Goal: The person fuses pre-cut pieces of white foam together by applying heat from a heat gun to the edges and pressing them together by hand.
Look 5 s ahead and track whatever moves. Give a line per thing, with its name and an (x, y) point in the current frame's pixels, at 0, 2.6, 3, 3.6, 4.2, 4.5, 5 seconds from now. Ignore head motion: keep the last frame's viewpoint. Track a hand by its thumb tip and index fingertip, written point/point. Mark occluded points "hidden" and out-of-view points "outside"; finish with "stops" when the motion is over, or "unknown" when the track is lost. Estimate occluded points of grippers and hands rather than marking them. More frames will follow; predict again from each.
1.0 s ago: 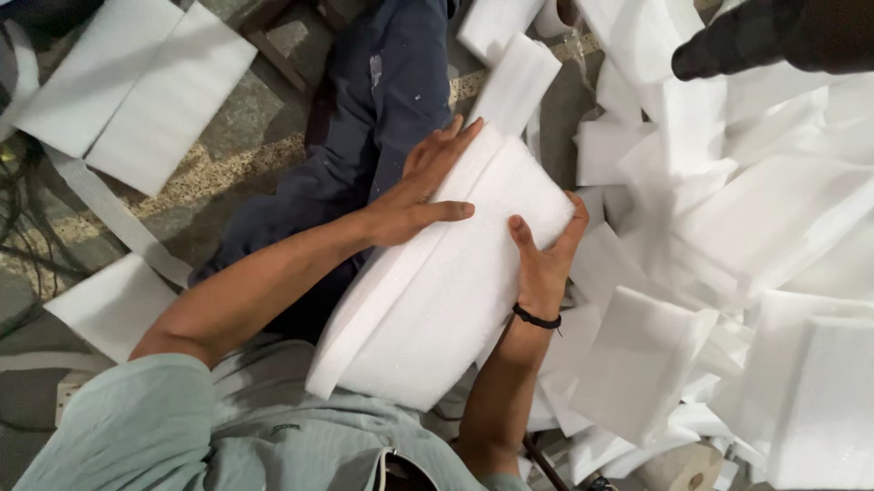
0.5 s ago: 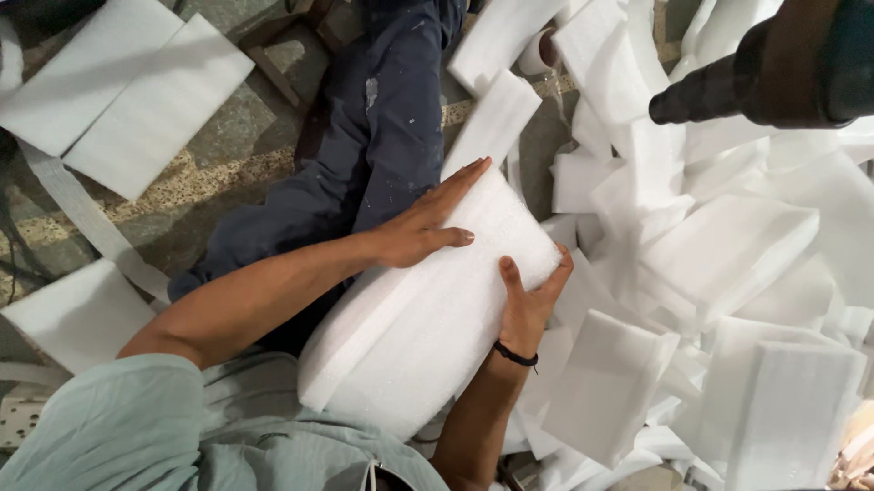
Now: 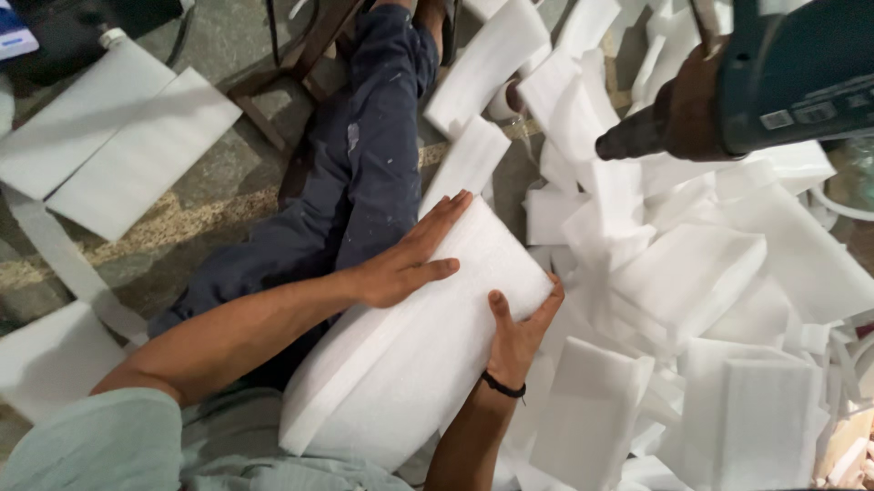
folded white foam assembly: (403, 334) (444, 325) (431, 301) (468, 292) (458, 299) (489, 289) (422, 293)
right hand: (492, 289)/(542, 271) (462, 381)/(470, 322) (415, 404)/(443, 361) (511, 372)/(532, 350) (521, 362)/(539, 335) (589, 307)/(594, 283) (499, 204)/(527, 176)

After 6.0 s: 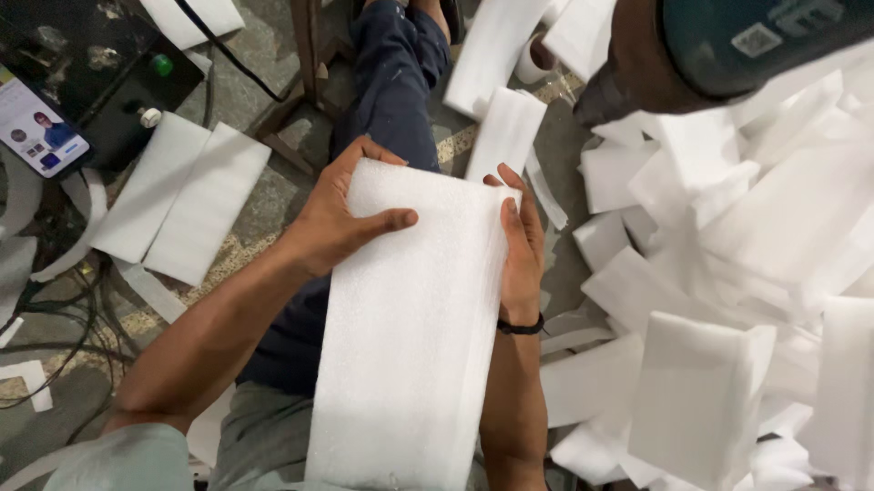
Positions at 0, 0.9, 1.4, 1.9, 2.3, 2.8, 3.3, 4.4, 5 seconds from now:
folded white foam assembly: (410, 327) (455, 232) (393, 298) (370, 270) (410, 205) (455, 121) (459, 143) (365, 226) (342, 255)
left hand: (420, 219)/(395, 172) (460, 69)/(443, 33) (414, 178)/(394, 127) (317, 147)/(287, 115) (379, 247)/(328, 148) (432, 123)/(406, 20) (435, 181)/(404, 61) (277, 188)/(315, 174) (253, 208)/(303, 205)
right hand: (511, 203)/(503, 172) (583, 79)/(582, 38) (496, 156)/(480, 125) (423, 266)/(433, 208) (466, 221)/(476, 182) (542, 129)/(510, 103) (513, 170)/(534, 131) (439, 326)/(440, 303) (478, 196)/(519, 185)

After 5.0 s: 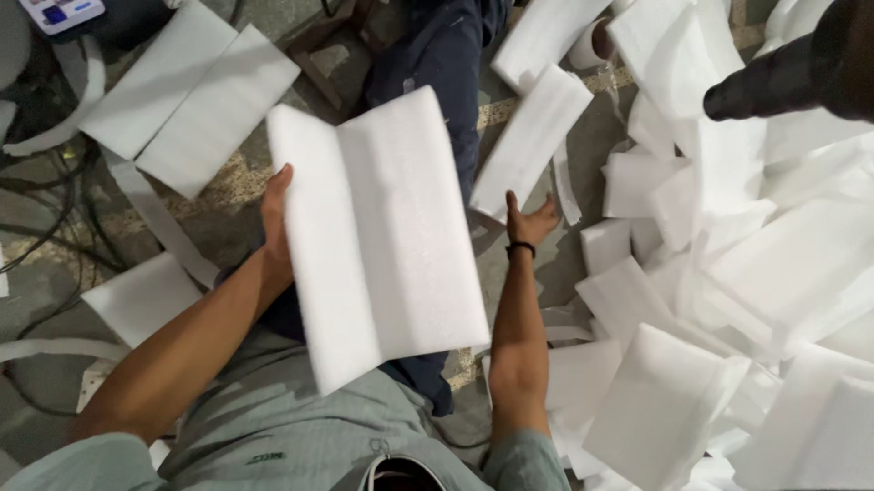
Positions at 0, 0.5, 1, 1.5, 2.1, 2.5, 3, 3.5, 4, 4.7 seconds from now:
folded white foam assembly: (371, 239) (386, 237) (399, 247) (404, 227) (397, 234) (401, 230) (422, 246) (428, 284) (431, 267) (444, 257)
narrow white foam block: (533, 143) (552, 150) (511, 224) (521, 225) (521, 225) (521, 225) hidden hidden hidden hidden
flat white foam panel: (576, 378) (576, 378) (576, 378) (576, 378) (576, 378) (562, 353) (581, 285) (483, 294) (478, 292) (494, 270)
left hand: (290, 171)/(338, 173) (299, 167)/(345, 166) (341, 171)/(361, 170) (342, 172)/(372, 156) (336, 167)/(372, 160) (342, 171)/(377, 158) (377, 199)/(371, 156) (456, 218)/(432, 133) (493, 193)/(487, 105) (500, 209)/(503, 137)
right hand: (508, 194)/(551, 191) (500, 200)/(548, 200) (468, 298)/(493, 280) (593, 341)/(635, 352) (523, 342)/(578, 382) (541, 338)/(592, 365) (520, 388)/(619, 294) (503, 259)/(541, 210) (519, 231)/(591, 195) (546, 214)/(608, 186)

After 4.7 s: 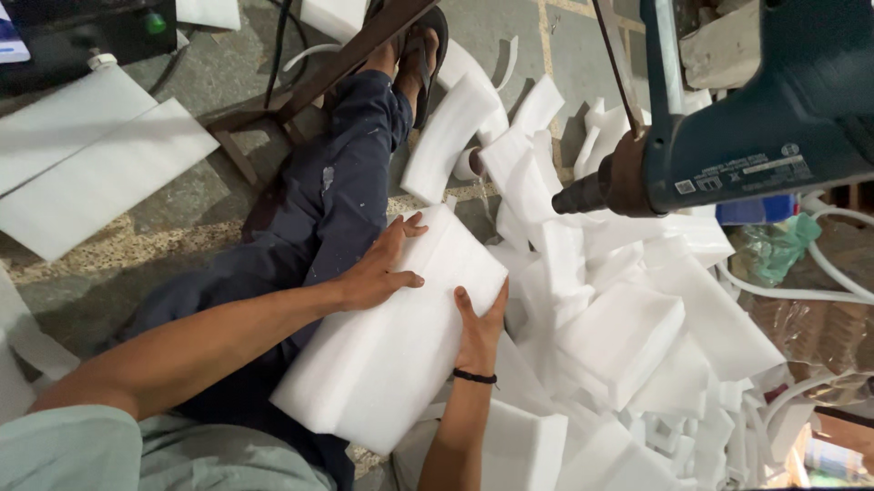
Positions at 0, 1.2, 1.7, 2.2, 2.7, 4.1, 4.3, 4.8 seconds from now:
folded white foam assembly: (366, 325) (470, 299) (438, 317) (371, 316) (371, 227) (321, 323) (332, 316) (332, 305)
flat white foam panel: (417, 334) (537, 325) (527, 335) (424, 334) (379, 208) (369, 331) (385, 313) (386, 275)
left hand: (421, 283)/(424, 225) (505, 191)/(546, 177) (498, 285)/(496, 209) (412, 283)/(399, 204) (320, 211)/(298, 188) (383, 225)/(387, 178) (383, 228)/(385, 177) (385, 218)/(383, 176)
right hand: (455, 289)/(498, 270) (557, 255)/(594, 241) (528, 282)/(606, 250) (461, 296)/(520, 258) (474, 371)/(495, 335) (470, 262)/(469, 228) (471, 253)/(462, 229) (474, 245)/(463, 219)

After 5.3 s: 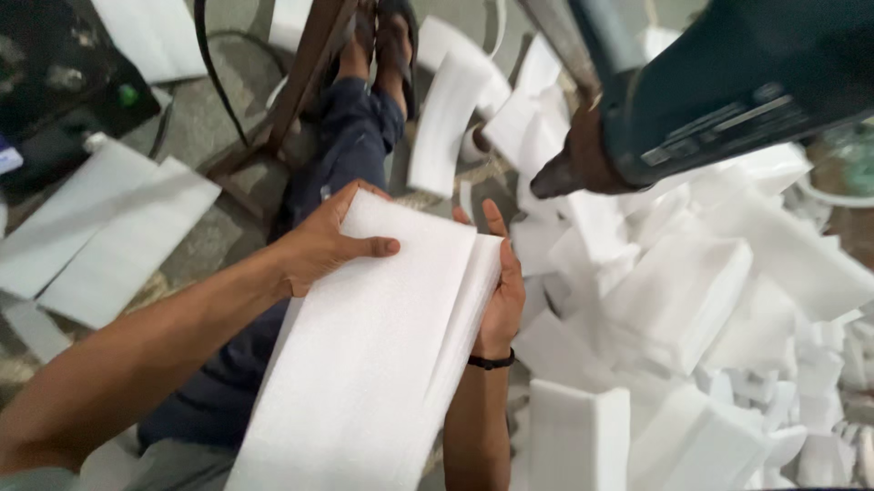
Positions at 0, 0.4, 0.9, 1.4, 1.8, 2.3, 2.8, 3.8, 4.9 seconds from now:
folded white foam assembly: (371, 348) (398, 292) (372, 325) (357, 362) (353, 329) (361, 297) (395, 299) (361, 305) (355, 278)
flat white foam panel: (369, 348) (395, 291) (372, 325) (357, 362) (353, 329) (365, 297) (338, 294) (313, 290) hidden
left hand: (403, 248)/(391, 207) (438, 171)/(426, 142) (403, 222)/(386, 170) (387, 255)/(369, 211) (326, 228)/(306, 196) (351, 350)/(342, 288) (370, 437)/(371, 374) (311, 362)/(302, 277) (283, 355)/(257, 285)
right hand: (508, 245)/(486, 207) (539, 175)/(517, 141) (487, 208)/(457, 181) (463, 246)/(448, 219) (400, 364)/(404, 302) (415, 339)/(387, 317) (403, 330)/(372, 307) (417, 318)/(386, 306) (435, 329)/(408, 297)

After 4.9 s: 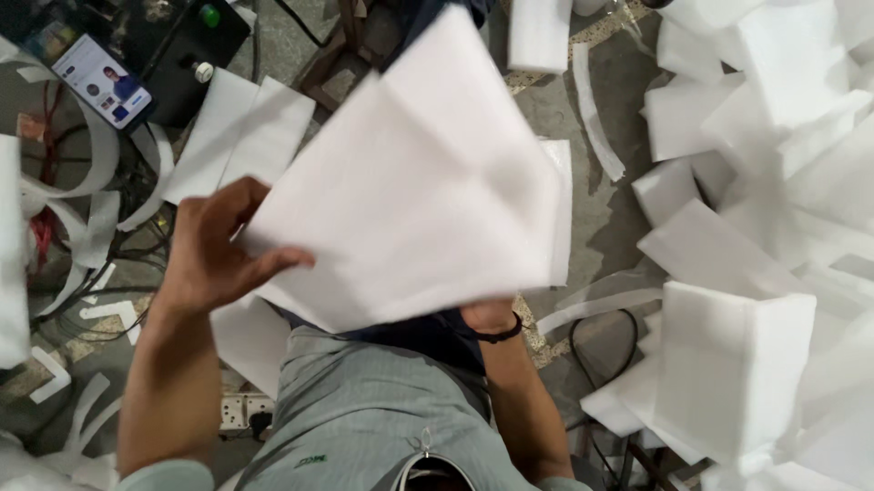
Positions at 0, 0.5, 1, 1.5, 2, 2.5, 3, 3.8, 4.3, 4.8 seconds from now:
folded white foam assembly: (403, 198) (398, 202) (405, 195) (422, 215) (501, 120) (517, 91) (462, 168) (677, 208) (603, 247) outside
left hand: (318, 277)/(291, 207) (379, 186)/(368, 164) (367, 175)/(345, 152) (403, 221)/(353, 108) (495, 88)/outside (530, 75)/outside (449, 126)/(404, 59) (475, 270)/(453, 205) (444, 146)/(475, 166) (445, 166)/(478, 170)
right hand: (502, 253)/(477, 217) (433, 294)/(431, 249) (463, 257)/(443, 231) (494, 222)/(476, 204) (608, 118)/(564, 99) (640, 80)/(598, 57) (496, 341)/(544, 252) (614, 285)/(610, 262) (617, 330)/(612, 313) outside

